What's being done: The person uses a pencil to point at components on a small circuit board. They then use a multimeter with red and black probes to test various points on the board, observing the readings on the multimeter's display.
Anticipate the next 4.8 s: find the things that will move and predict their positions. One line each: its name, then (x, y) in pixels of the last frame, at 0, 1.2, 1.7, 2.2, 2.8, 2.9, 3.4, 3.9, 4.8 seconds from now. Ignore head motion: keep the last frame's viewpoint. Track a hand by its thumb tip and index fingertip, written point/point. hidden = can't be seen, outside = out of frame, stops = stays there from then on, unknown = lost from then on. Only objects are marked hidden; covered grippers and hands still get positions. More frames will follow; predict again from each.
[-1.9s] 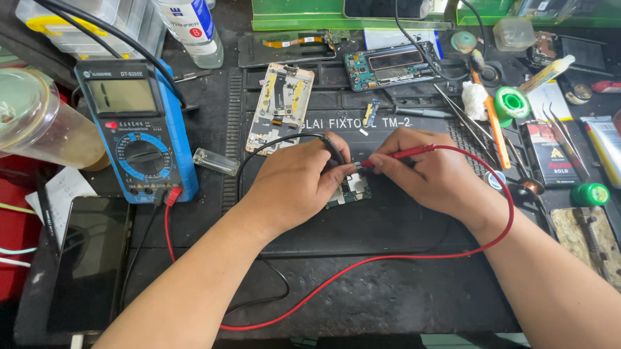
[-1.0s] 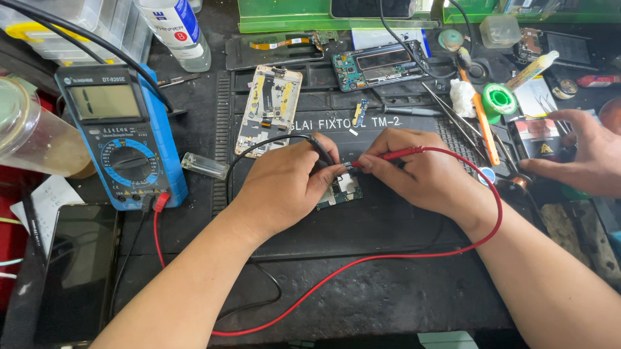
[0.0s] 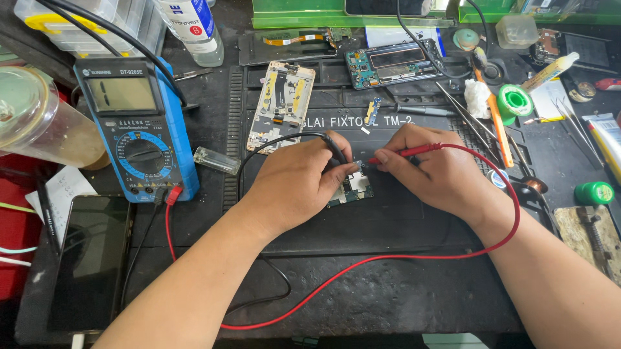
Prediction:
red multimeter probe: (404, 153) (408, 161) (404, 163) (402, 161) (400, 161) (401, 162) (409, 168) stops
right hand: (379, 150)/(383, 157) (378, 157)/(384, 163) (383, 156)/(389, 166) (386, 153)/(393, 168) (394, 149)/(400, 169) (394, 148)/(400, 169) (382, 164)/(397, 180) (381, 162)/(393, 177) (377, 169)/(387, 181)

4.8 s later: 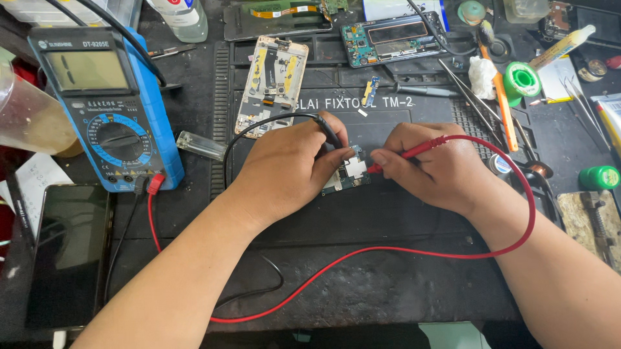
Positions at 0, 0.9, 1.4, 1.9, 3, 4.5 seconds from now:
black multimeter probe: (331, 135) (309, 120) (314, 127) (303, 118) (309, 123) (310, 119)
left hand: (346, 151)/(344, 143) (332, 142)/(326, 139) (333, 148)/(328, 143) (319, 137)/(312, 131) (326, 141)/(321, 138) (322, 139)/(319, 136)

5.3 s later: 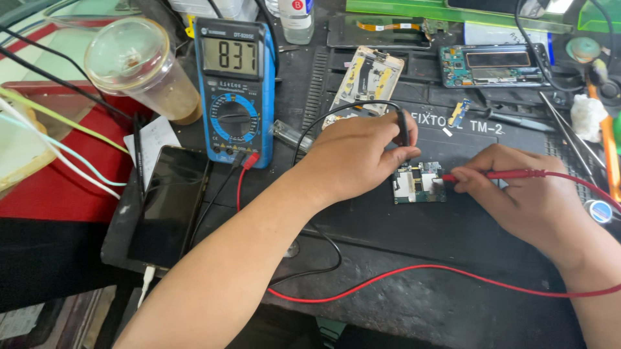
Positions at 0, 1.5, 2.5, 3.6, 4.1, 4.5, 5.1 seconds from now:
black multimeter probe: (404, 130) (396, 131) (407, 131) (402, 134) (402, 133) (421, 164) (432, 186)
left hand: (415, 150)/(405, 147) (410, 151)/(403, 147) (422, 152)/(411, 149) (414, 154)/(407, 149) (415, 153)/(408, 149) (444, 187)/(425, 189) (452, 203)/(442, 189)

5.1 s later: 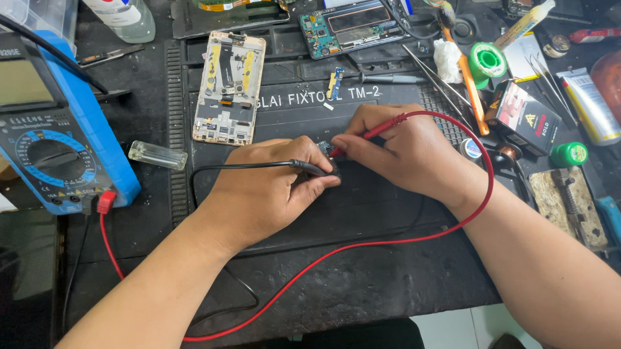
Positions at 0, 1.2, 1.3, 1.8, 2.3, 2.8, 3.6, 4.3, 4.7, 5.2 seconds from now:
red multimeter probe: (369, 135) (378, 132) (380, 129) (381, 127) (381, 128) (379, 133) (378, 130) (381, 123) (380, 127) (385, 123)
black multimeter probe: (313, 170) (317, 163) (318, 161) (319, 157) (321, 159) (321, 164) (320, 163) (315, 168) (314, 169) (320, 164)
right hand: (337, 142)/(346, 150) (345, 140)/(350, 149) (349, 137)/(353, 146) (348, 134)/(352, 148) (348, 133)/(353, 148) (346, 142)/(353, 149) (348, 139)/(350, 148) (348, 138)/(354, 143) (348, 145)/(353, 147) (357, 138)/(363, 143)

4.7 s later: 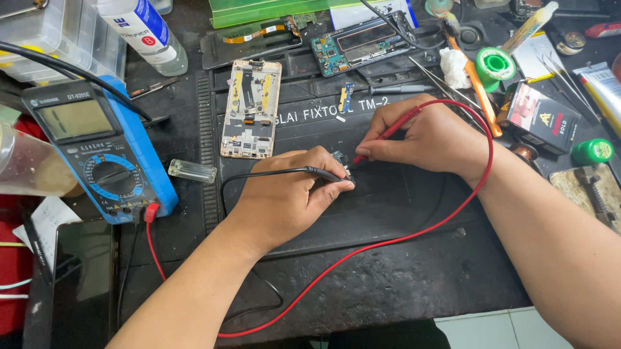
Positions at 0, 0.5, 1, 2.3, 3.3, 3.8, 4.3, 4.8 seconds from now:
red multimeter probe: (388, 134) (396, 130) (398, 129) (389, 133) (364, 167) stops
black multimeter probe: (327, 175) (332, 170) (332, 169) (291, 148) (270, 137) stops
left hand: (349, 185)/(338, 175) (345, 186)/(340, 176) (346, 184)/(340, 174) (313, 158)/(314, 155) (291, 155)/(287, 155) stops
right hand: (359, 152)/(364, 154) (369, 145)/(376, 150) (369, 144)/(377, 150) (360, 151)/(365, 152) (350, 175)/(339, 176) stops

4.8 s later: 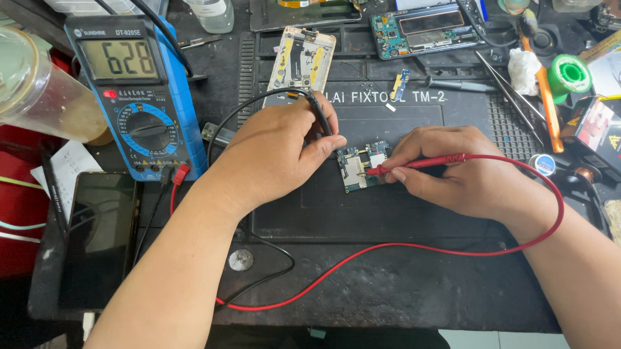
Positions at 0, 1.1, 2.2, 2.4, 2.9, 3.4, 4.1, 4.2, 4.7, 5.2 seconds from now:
black multimeter probe: (321, 115) (319, 115) (317, 111) (321, 114) (322, 116) (321, 116) (324, 117) (322, 115) (332, 132) (337, 146)
left hand: (338, 139)/(333, 136) (335, 139)/(330, 136) (338, 134)/(330, 134) (339, 136)/(333, 133) (340, 138)/(333, 133) (339, 138)/(332, 132) (338, 138)/(330, 138) (339, 138)/(330, 137) (352, 158)/(343, 158) (352, 174)/(345, 170)

